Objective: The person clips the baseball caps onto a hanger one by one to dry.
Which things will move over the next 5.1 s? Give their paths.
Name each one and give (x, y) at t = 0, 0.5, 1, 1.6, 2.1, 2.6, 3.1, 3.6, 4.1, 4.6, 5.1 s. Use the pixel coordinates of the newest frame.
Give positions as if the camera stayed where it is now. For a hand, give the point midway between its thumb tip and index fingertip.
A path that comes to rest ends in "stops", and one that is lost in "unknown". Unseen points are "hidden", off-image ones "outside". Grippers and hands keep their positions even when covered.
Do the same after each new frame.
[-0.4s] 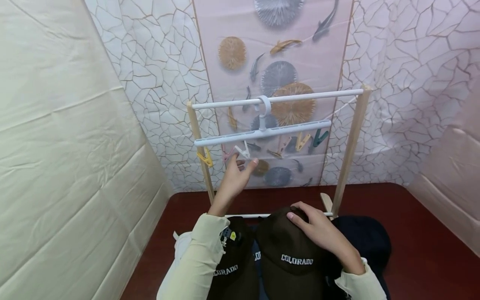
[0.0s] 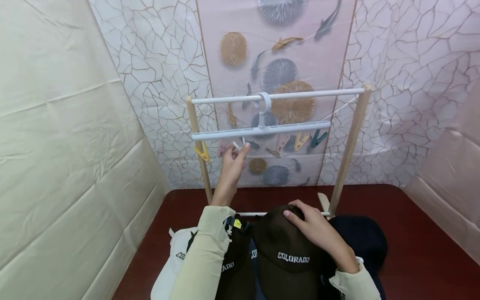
brown COLORADO baseball cap: (289, 250) (289, 250) (289, 250) (289, 250) (289, 250) (289, 250) (289, 250) (289, 243) (287, 243) (287, 237) (281, 230)
left hand: (248, 143) (247, 139) (247, 140) (249, 147) (251, 150) (252, 156) stops
right hand: (288, 207) (287, 209) (288, 209) (288, 211) (289, 212) (289, 213) (291, 213) (293, 214) (293, 214) (285, 208) (275, 202)

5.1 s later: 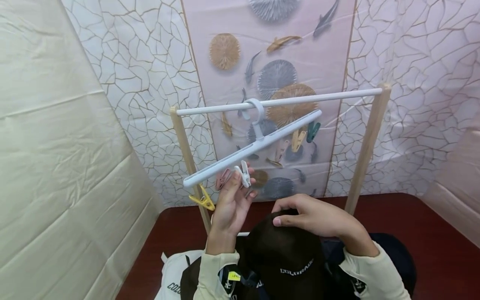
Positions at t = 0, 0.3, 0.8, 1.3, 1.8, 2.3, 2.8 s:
brown COLORADO baseball cap: (286, 257) (285, 252) (281, 241) stops
right hand: (277, 221) (274, 217) (281, 205) (276, 199) (273, 194) (268, 191) (265, 194)

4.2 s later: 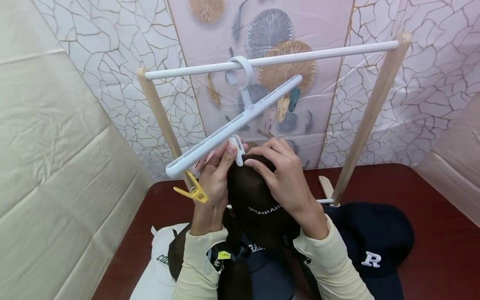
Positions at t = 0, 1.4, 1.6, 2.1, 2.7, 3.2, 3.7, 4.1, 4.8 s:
brown COLORADO baseball cap: (261, 200) (263, 202) (262, 202) (260, 202) (257, 202) (256, 206) stops
brown COLORADO baseball cap: (214, 262) (214, 262) (214, 262) (214, 262) (214, 262) (214, 262) (214, 262) (202, 267) (201, 267)
left hand: (244, 141) (247, 155) (243, 155) (229, 168) (220, 173) (210, 198) (206, 213) (203, 223) (198, 233)
right hand: (252, 160) (263, 154) (266, 155) (272, 157) (273, 158) (271, 172) (268, 174) stops

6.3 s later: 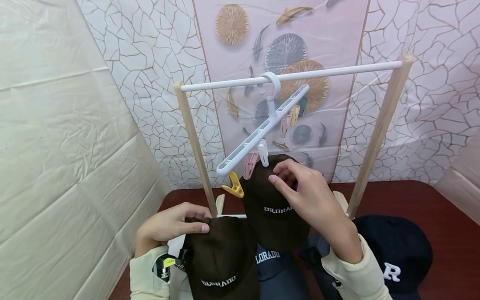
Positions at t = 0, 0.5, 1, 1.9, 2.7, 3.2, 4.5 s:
brown COLORADO baseball cap: (221, 262) (222, 252) (220, 251) (220, 255) (225, 248) (221, 247) (241, 252)
left hand: (216, 229) (216, 218) (217, 213) (221, 215) (229, 211) (230, 210) (250, 212)
right hand: (276, 176) (275, 169) (262, 165) (248, 165) (253, 159) (259, 162) (259, 164)

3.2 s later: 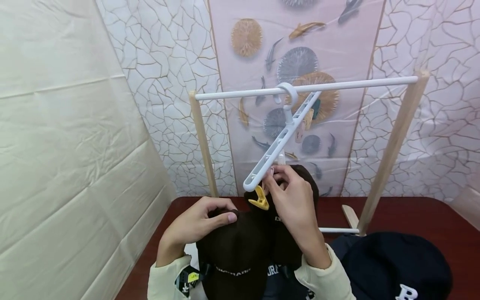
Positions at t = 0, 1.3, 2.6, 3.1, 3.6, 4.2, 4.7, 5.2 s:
brown COLORADO baseball cap: (235, 256) (254, 261) (261, 252) (259, 248) (259, 251) (260, 246) stops
left hand: (241, 218) (262, 220) (270, 200) (269, 199) (262, 202) (265, 195) (267, 193) (269, 191)

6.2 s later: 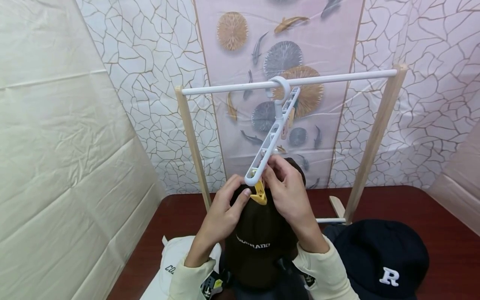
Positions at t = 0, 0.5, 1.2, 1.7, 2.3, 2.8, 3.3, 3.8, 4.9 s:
left hand: (258, 188) (258, 186) (255, 180) (254, 178) (254, 178) (249, 187) (255, 189) stops
right hand: (263, 165) (263, 166) (261, 167) (260, 169) (261, 169) (261, 169) (261, 170) (262, 169) (264, 176)

